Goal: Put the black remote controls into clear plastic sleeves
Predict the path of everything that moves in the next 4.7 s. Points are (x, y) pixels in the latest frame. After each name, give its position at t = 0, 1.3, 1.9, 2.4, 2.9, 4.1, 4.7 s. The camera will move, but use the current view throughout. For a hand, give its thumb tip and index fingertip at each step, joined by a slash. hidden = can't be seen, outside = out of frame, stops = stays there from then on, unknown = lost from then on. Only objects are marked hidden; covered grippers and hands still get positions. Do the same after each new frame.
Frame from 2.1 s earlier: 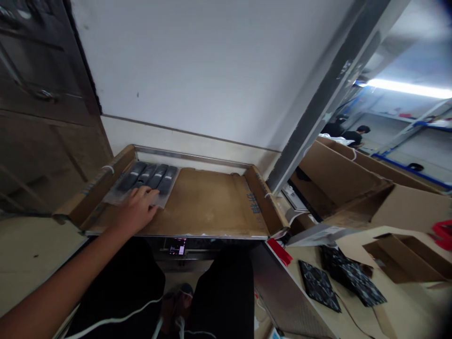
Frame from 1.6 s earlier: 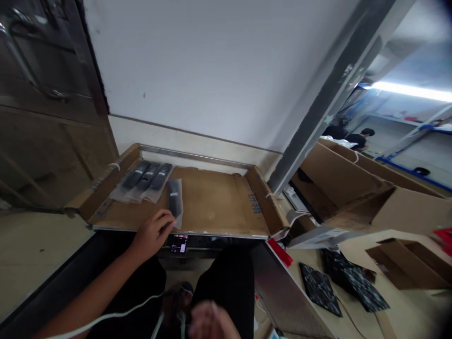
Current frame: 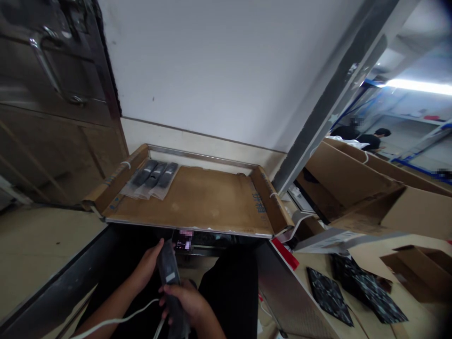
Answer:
black remote control: (171, 282) (174, 277) (167, 286) (166, 283) (167, 276) (172, 271) (173, 264)
clear plastic sleeve: (169, 276) (172, 269) (161, 274) (160, 272) (164, 269) (166, 264) (167, 255)
left hand: (165, 239)/(172, 249) (173, 235)/(179, 237) (181, 246)/(183, 244) (179, 242)/(182, 237) (153, 238)/(167, 244) (170, 229)/(173, 237) (175, 228)/(177, 229)
right hand: (165, 288)/(159, 291) (165, 298)/(160, 297) (160, 318)/(159, 314) (158, 314)/(158, 310) (158, 304)/(159, 301) (161, 291)/(173, 291) (157, 291)/(164, 276)

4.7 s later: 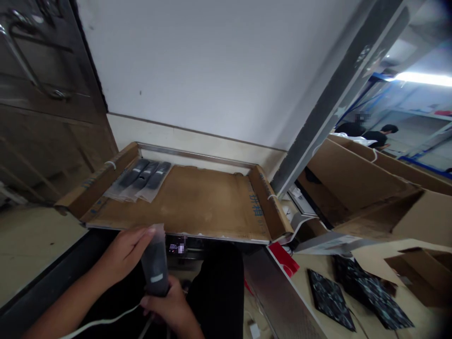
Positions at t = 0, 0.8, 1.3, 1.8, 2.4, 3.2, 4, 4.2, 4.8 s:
black remote control: (156, 275) (246, 189) (249, 193) stops
clear plastic sleeve: (155, 261) (175, 224) (173, 225) (175, 222) (182, 209) (229, 198) (211, 195) (204, 198) (204, 198)
left hand: (157, 237)/(161, 237) (177, 187)/(178, 192) (178, 187)/(177, 195) (177, 185)/(178, 191) (161, 179)/(161, 174) (170, 182)/(170, 179) (170, 182)/(171, 179) (170, 182)/(170, 179) (182, 230)/(185, 232)
right hand: (137, 306)/(150, 285) (243, 196)/(250, 190) (249, 196)/(250, 192) (223, 196)/(222, 201) (190, 209)/(189, 206) (208, 195)/(212, 187) (224, 187)/(223, 188) (229, 190)/(227, 190) (228, 194)/(225, 196)

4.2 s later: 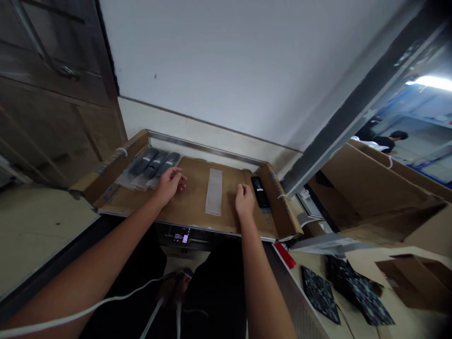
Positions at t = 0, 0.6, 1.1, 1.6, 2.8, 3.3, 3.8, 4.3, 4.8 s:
black remote control: (167, 165) (167, 165) (167, 165) (169, 167) (180, 172) stops
clear plastic sleeve: (165, 168) (165, 168) (165, 168) (168, 170) (179, 173) (179, 173) (180, 173) stops
left hand: (182, 174)/(182, 171) (193, 223)/(195, 225) (180, 227)/(182, 224) (166, 179)/(164, 172) (178, 181)/(172, 178) (180, 180)/(173, 177) stops
right hand: (240, 186)/(237, 187) (239, 191)/(235, 192) (239, 191)/(235, 194) (239, 191)/(235, 194) (184, 242)/(182, 239) (220, 230)/(219, 231) (218, 233)/(214, 236) (208, 233)/(206, 237) (208, 234)/(206, 240)

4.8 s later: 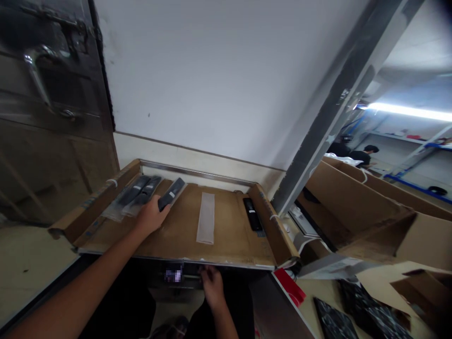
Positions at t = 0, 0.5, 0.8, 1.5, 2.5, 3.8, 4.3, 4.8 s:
black remote control: (171, 195) (189, 207) (189, 208) (181, 202) (173, 197) (174, 197) (172, 197) (177, 203)
clear plastic sleeve: (169, 197) (187, 210) (187, 210) (184, 196) (212, 223) (206, 218) stops
left hand: (168, 204)/(163, 202) (180, 219)/(181, 211) (182, 222)/(183, 212) (184, 224)/(183, 209) (179, 209)/(171, 209) (178, 210)/(171, 210) (178, 208)/(172, 208) (177, 212)/(179, 209)
right hand: (201, 267)/(200, 274) (221, 220)/(219, 217) (211, 198)/(206, 201) (201, 171)/(196, 176) (225, 198)/(226, 198) (195, 201)/(207, 193) (216, 228)/(223, 217) (215, 233)/(214, 232)

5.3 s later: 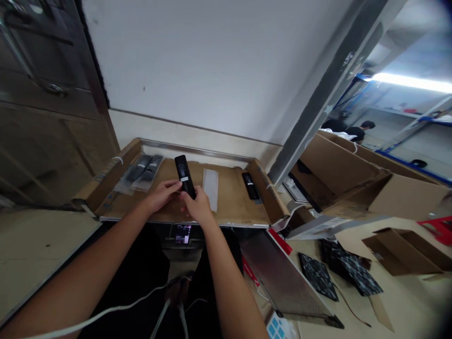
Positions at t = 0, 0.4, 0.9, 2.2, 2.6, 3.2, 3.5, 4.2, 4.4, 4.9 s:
black remote control: (185, 179) (236, 184) (241, 186) stops
right hand: (184, 191)/(189, 191) (233, 186)/(236, 191) (241, 191)/(251, 188) (227, 176)/(224, 181) stops

